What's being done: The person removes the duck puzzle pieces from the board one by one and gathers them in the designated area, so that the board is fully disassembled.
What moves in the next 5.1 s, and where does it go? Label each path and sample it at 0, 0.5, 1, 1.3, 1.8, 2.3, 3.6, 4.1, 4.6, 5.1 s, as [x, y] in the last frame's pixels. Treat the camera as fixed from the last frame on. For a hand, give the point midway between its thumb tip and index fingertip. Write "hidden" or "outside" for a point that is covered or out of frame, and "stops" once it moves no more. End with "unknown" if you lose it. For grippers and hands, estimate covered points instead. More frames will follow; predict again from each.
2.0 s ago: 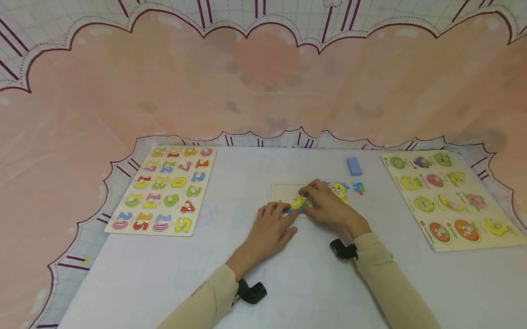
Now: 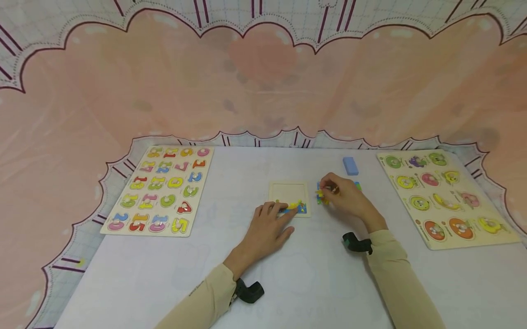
duck puzzle edge piece with pink flower: [323, 194] [331, 193] [341, 194] [345, 194] [350, 196] [353, 197] stops
left hand: [290, 219] [290, 218] [290, 219] [290, 218] [290, 218] [289, 219] [282, 212] [269, 205] unknown
right hand: [316, 189] [325, 188] [334, 189] [339, 190] [344, 194] [348, 196] [344, 190] [326, 193] [297, 199] [280, 205]

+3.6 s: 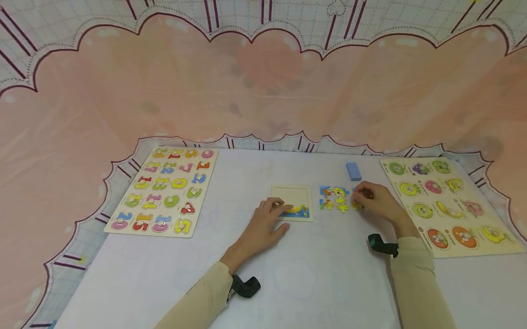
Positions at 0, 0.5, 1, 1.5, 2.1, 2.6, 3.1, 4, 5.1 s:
left hand: [285, 216] [272, 208] unknown
right hand: [347, 196] [329, 198] [300, 203] [283, 209] [282, 211] [281, 210] [279, 209] [276, 207] [285, 206]

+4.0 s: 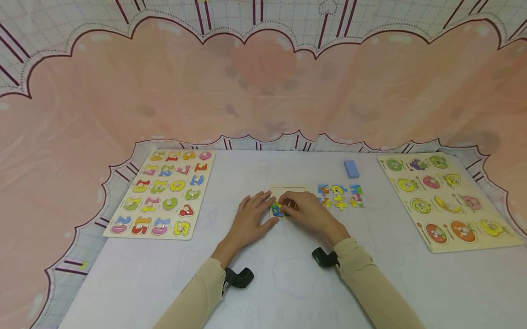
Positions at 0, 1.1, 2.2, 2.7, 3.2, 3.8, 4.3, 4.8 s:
blue and green corner puzzle piece: [278, 210] [286, 209] [308, 209] [317, 212] [325, 215] [326, 217] stops
right hand: [274, 207] [284, 206] [306, 206] [316, 209] [323, 212] [325, 214] [324, 215] [315, 210]

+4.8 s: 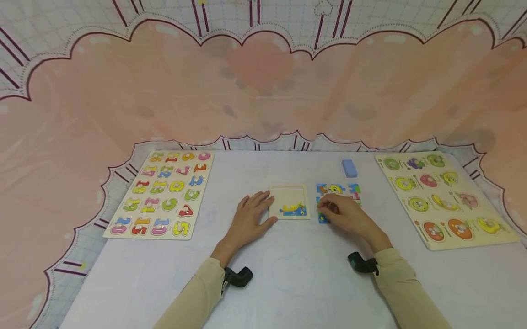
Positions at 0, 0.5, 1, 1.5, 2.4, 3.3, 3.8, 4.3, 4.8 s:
yellow duck belly and blue water puzzle piece: [290, 210] [290, 210] [289, 210] [289, 210] [290, 207] [302, 205] [310, 208] [322, 209] [332, 208]
right hand: [313, 210] [295, 208] [286, 208] [287, 209] [288, 209] [302, 207] [309, 207] [320, 207] [331, 210]

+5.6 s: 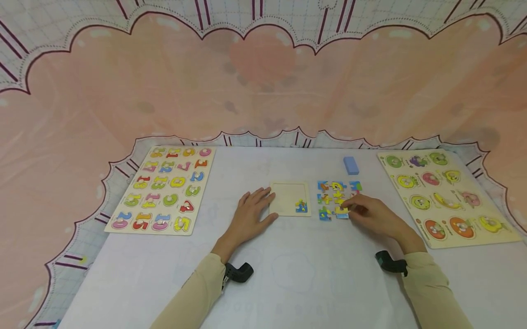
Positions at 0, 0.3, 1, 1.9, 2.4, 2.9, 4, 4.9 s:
blue corner puzzle piece with green reeds: [301, 207] [301, 207] [301, 207] [301, 207] [301, 207] [301, 207] [301, 205] [314, 204]
right hand: [340, 211] [340, 212] [340, 214] [336, 211] [316, 207] [295, 207] [292, 205] [306, 202]

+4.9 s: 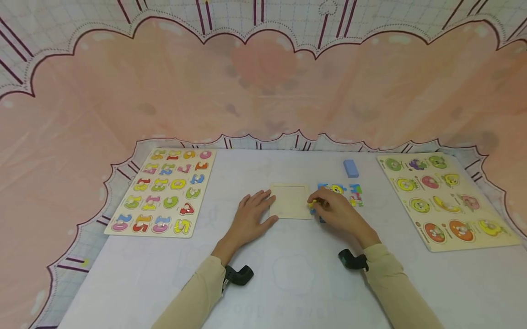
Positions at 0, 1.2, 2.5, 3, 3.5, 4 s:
blue corner puzzle piece with green reeds: [314, 207] [341, 208] [358, 214] stops
right hand: [306, 205] [330, 203] [348, 207] [352, 207] stops

